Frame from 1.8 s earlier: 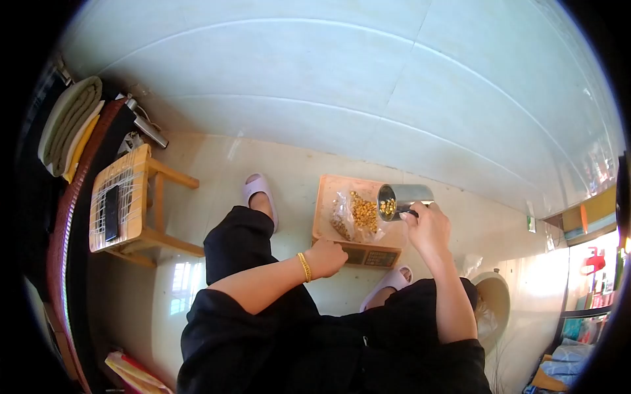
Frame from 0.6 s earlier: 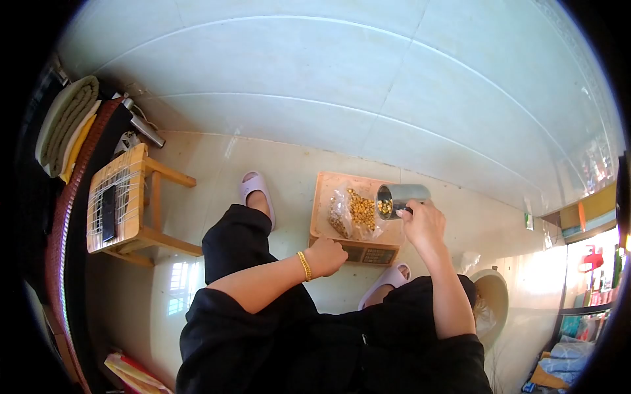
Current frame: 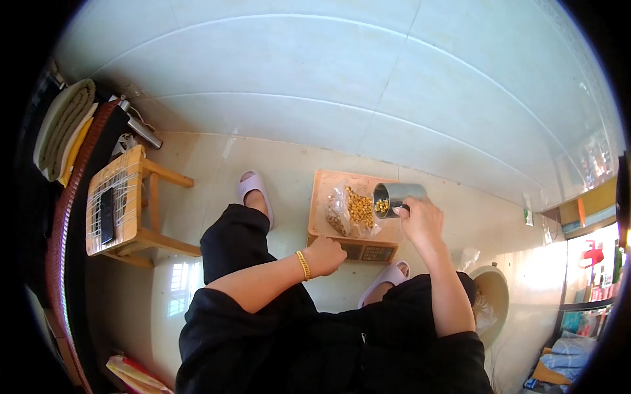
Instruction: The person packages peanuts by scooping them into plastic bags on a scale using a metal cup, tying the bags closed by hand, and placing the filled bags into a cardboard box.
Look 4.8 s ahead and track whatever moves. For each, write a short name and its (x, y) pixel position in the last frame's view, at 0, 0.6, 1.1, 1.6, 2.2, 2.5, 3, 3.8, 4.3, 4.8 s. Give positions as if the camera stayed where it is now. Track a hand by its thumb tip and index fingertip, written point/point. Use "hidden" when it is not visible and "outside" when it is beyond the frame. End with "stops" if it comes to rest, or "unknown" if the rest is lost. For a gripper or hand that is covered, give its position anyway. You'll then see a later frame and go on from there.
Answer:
metal cup with black handle: (399, 199) (400, 198) (399, 198) (397, 201) (397, 201) (396, 201) (382, 210) (384, 208) (387, 205) (391, 203)
right hand: (399, 209)/(407, 206) (399, 210)/(407, 207) (399, 212)/(407, 210) (398, 210)/(404, 209) (398, 211)/(405, 210) (397, 212)/(405, 210) (388, 218)/(396, 216) (391, 216)/(397, 214) (395, 213)/(403, 211) (400, 209)/(407, 205)

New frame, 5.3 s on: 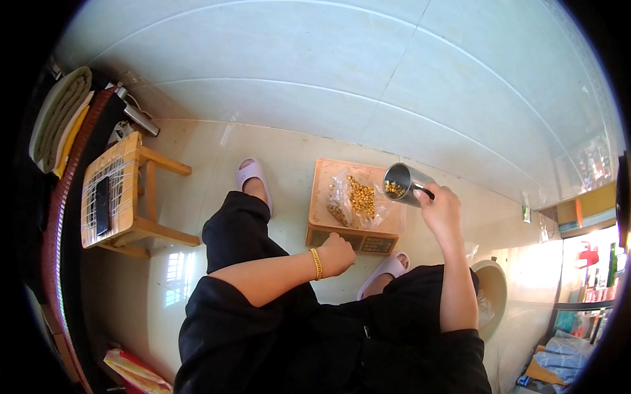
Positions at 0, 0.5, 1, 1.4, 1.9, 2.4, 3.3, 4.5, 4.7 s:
metal cup with black handle: (407, 185) (420, 184) (474, 214) (495, 291) (463, 309) (462, 314) hidden hidden hidden
clear plastic bag of peanuts: (355, 200) (355, 200) (355, 200) (355, 200) (355, 200) (355, 200) (359, 203) (365, 203) (368, 199)
left hand: (342, 261)/(340, 259) (341, 261)/(339, 259) (342, 261)/(342, 258) (339, 266)/(340, 257) (331, 255)/(329, 251) (322, 253)/(321, 242) (328, 215)/(331, 211) (339, 226)/(341, 217) (336, 217)/(342, 211)
right hand: (419, 193)/(426, 191) (437, 188)/(442, 191) (488, 221)/(485, 227) (502, 300)/(493, 304) (456, 313)/(460, 316) (486, 300)/(485, 299) (380, 224)/(387, 214) (395, 210)/(399, 211) (394, 201)/(398, 204)

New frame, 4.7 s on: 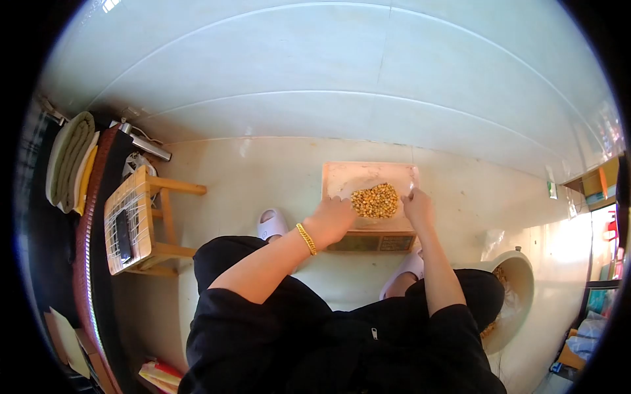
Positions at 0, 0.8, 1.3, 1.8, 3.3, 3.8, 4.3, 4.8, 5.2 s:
left hand: (339, 225)/(345, 218) (335, 192)/(333, 190) (367, 193)/(367, 192) (375, 201)/(379, 199) (358, 190)/(359, 196) (338, 176)/(341, 181) (366, 179)/(369, 174) (359, 192)/(365, 188) (368, 197)/(366, 195)
right hand: (404, 198)/(409, 200) (412, 181)/(407, 179) (361, 201)/(359, 204) (378, 196)/(374, 204) (381, 201)/(379, 196) (394, 192)/(389, 195) (369, 201)/(366, 201) (374, 190)/(370, 194) (372, 191)/(374, 193)

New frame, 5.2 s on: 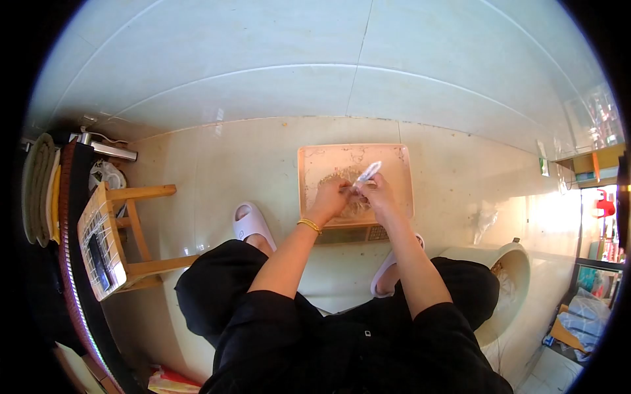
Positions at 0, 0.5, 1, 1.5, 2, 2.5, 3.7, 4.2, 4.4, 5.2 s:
clear plastic bag of peanuts: (350, 191) (350, 189) (353, 191) (352, 193) (354, 195) (522, 220) hidden hidden hidden hidden
left hand: (353, 190)/(351, 187) (353, 188)/(352, 187) (353, 194)/(352, 191) (334, 182)/(333, 181) (355, 159)/(355, 148) (380, 217)/(386, 203) (308, 236)/(309, 221) (300, 235)/(303, 224) (282, 227)/(288, 205) (106, 245)/(93, 252)
right hand: (357, 183)/(359, 184) (360, 192)/(361, 188) (360, 194)/(359, 194) (364, 199)/(366, 191) (353, 202)/(354, 194) (546, 240)/(541, 238) (445, 357)/(440, 354) (447, 364)/(441, 362) (451, 368)/(443, 367) (459, 366)/(447, 365)

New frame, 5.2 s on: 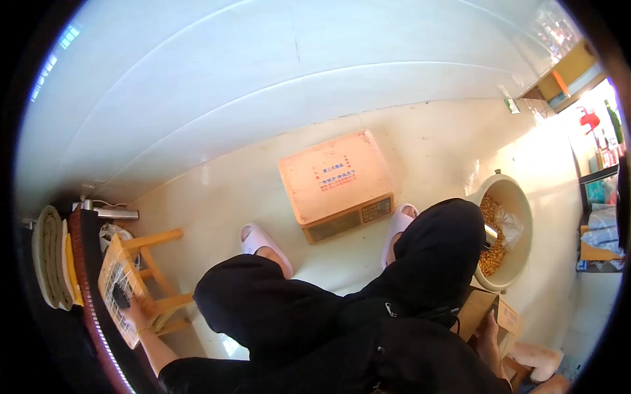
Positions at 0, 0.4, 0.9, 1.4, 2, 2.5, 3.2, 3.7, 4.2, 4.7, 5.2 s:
empty clear plastic bag: (510, 226) (510, 226) (510, 226) (510, 226) (510, 226) (510, 226) (510, 226) (510, 225) (488, 159) (340, 190) (334, 177)
left hand: (130, 291)/(118, 302) (129, 304)/(125, 310) (125, 299)/(118, 305) (120, 293)/(104, 293) (175, 279)/(171, 265) (249, 351)/(250, 349) (231, 326)/(235, 326) (157, 280)/(154, 274) (381, 208)/(388, 169) (337, 184)/(348, 181) (317, 164)/(342, 165)
right hand: (492, 309)/(480, 312) (476, 318)/(484, 309) (493, 307)/(497, 306) (488, 315)/(493, 318) (498, 199)/(496, 193) (482, 258)/(485, 244) (535, 298)/(539, 293) (514, 236)/(517, 227) (510, 172)/(497, 169) (394, 186)/(390, 160) (356, 182)/(355, 166)

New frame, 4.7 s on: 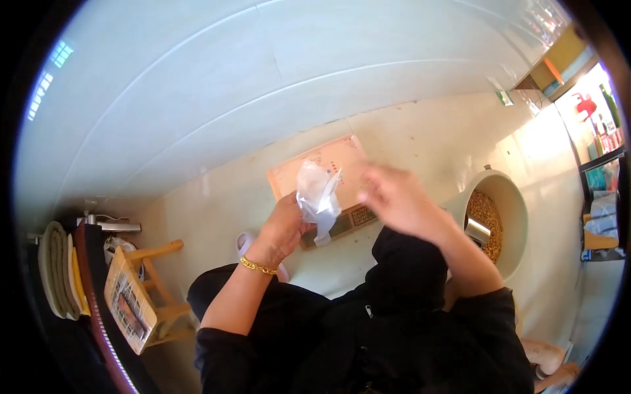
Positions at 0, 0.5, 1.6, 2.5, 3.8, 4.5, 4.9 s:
empty clear plastic bag: (318, 198) (311, 186) (294, 176) (308, 193) (323, 195) stops
left hand: (311, 193)/(324, 189) (290, 175)/(316, 174) (305, 190)/(307, 189) (262, 172)/(280, 170) (318, 194)/(318, 192) (315, 191)/(316, 194) (316, 187)/(317, 191)
right hand: (364, 192)/(358, 167) (329, 190)/(328, 174) (324, 183)/(321, 163) (343, 192)/(335, 184) (324, 195)/(330, 198) stops

